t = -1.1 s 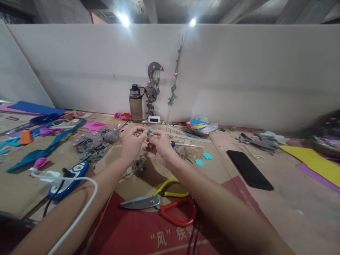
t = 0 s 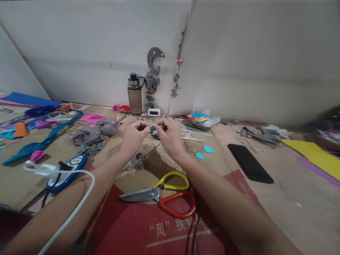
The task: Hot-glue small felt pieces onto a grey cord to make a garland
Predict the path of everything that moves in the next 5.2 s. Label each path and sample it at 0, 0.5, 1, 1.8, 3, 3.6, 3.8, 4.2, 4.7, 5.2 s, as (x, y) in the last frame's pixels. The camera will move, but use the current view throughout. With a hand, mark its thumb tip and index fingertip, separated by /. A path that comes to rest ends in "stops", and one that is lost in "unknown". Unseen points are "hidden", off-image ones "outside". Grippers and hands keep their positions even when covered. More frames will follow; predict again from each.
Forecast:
blue hot glue gun: (157, 137) (157, 137) (157, 137) (157, 137) (157, 137) (157, 137) (157, 137) (157, 137) (157, 137) (165, 138)
small teal felt piece: (152, 129) (152, 128) (152, 130) (153, 132) (152, 134) (151, 130) (149, 129) (132, 118) (125, 113) (136, 118)
left hand: (151, 127)/(151, 129) (152, 127)/(151, 128) (152, 127)/(151, 129) (153, 130)/(153, 129) (151, 133)/(152, 133) (148, 130)/(149, 132) (145, 127)/(147, 128) (130, 116)/(130, 117) (123, 111)/(121, 113) (136, 116)/(133, 117)
right hand: (156, 124)/(156, 127) (156, 125)/(157, 128) (156, 127)/(155, 129) (155, 129)/(156, 131) (154, 132)/(154, 133) (155, 130)/(155, 132) (151, 131)/(152, 135) (140, 140)/(138, 143) (144, 155)/(148, 162) (167, 145)/(170, 145)

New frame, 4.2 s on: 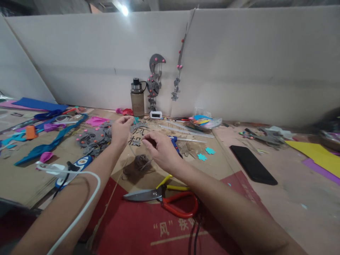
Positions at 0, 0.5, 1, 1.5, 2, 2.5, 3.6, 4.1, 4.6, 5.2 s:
blue hot glue gun: (175, 142) (175, 142) (167, 140) (168, 119) (162, 123) (160, 124) (169, 122) (168, 138) (176, 140) (176, 140)
small teal felt piece: (136, 120) (129, 115) (140, 120) (142, 121) (142, 122) (143, 123) (141, 121) (146, 122) (149, 125) (151, 126)
left hand: (134, 118)/(134, 119) (127, 114)/(125, 115) (139, 119)/(137, 119) (141, 119)/(139, 120) (142, 120)/(141, 123) (142, 120)/(142, 123) (140, 120)/(138, 122) (142, 122)/(143, 122) (146, 126)/(148, 125) (149, 125)/(149, 127)
right hand: (144, 141)/(142, 144) (147, 156)/(151, 162) (169, 146)/(172, 146) (163, 131)/(163, 125) (159, 133)/(159, 128) (159, 134)/(157, 128) (164, 130)/(166, 129) (169, 139)/(176, 141) (149, 126)/(153, 125) (154, 124)/(156, 128)

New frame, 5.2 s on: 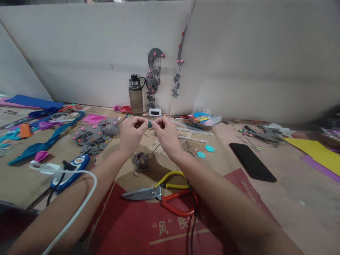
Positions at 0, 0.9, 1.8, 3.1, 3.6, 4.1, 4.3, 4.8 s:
small teal felt piece: (150, 124) (153, 126) (153, 130) (150, 125) (139, 124) (142, 129) stops
left hand: (147, 123)/(147, 125) (152, 124)/(152, 125) (153, 128)/(154, 128) (149, 122)/(148, 123) (138, 123)/(136, 124) (141, 128)/(139, 128) stops
right hand: (153, 121)/(154, 125) (155, 122)/(154, 125) (156, 127)/(155, 129) (156, 126)/(156, 128) (151, 134)/(151, 138) (145, 145)/(144, 149) (144, 147)/(143, 152) (145, 149)/(143, 153)

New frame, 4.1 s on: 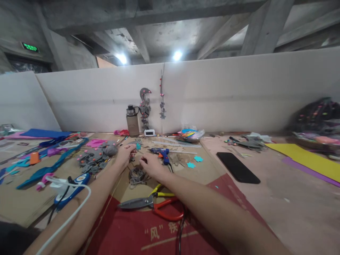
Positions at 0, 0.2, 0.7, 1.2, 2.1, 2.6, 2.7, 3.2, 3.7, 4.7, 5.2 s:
blue hot glue gun: (162, 153) (162, 153) (162, 153) (162, 153) (162, 153) (161, 153) (161, 153) (167, 137) (152, 144) (149, 147) (150, 147)

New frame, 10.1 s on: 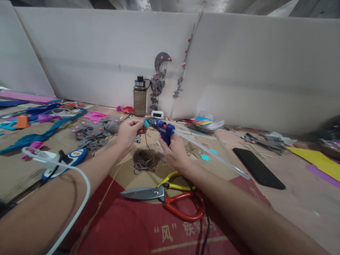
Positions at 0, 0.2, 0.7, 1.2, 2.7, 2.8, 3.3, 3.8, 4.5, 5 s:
blue hot glue gun: (164, 127) (163, 128) (162, 128) (162, 129) (164, 129) (164, 129) (166, 129) (170, 134) (179, 138) (179, 138)
right hand: (160, 138)/(159, 133) (160, 138)/(159, 134) (160, 138)/(159, 134) (159, 139)/(158, 133) (161, 139)/(159, 134) (161, 139)/(159, 134) (160, 138)/(160, 135) (168, 137)/(174, 142) (149, 126)/(156, 124) (156, 126)/(157, 128)

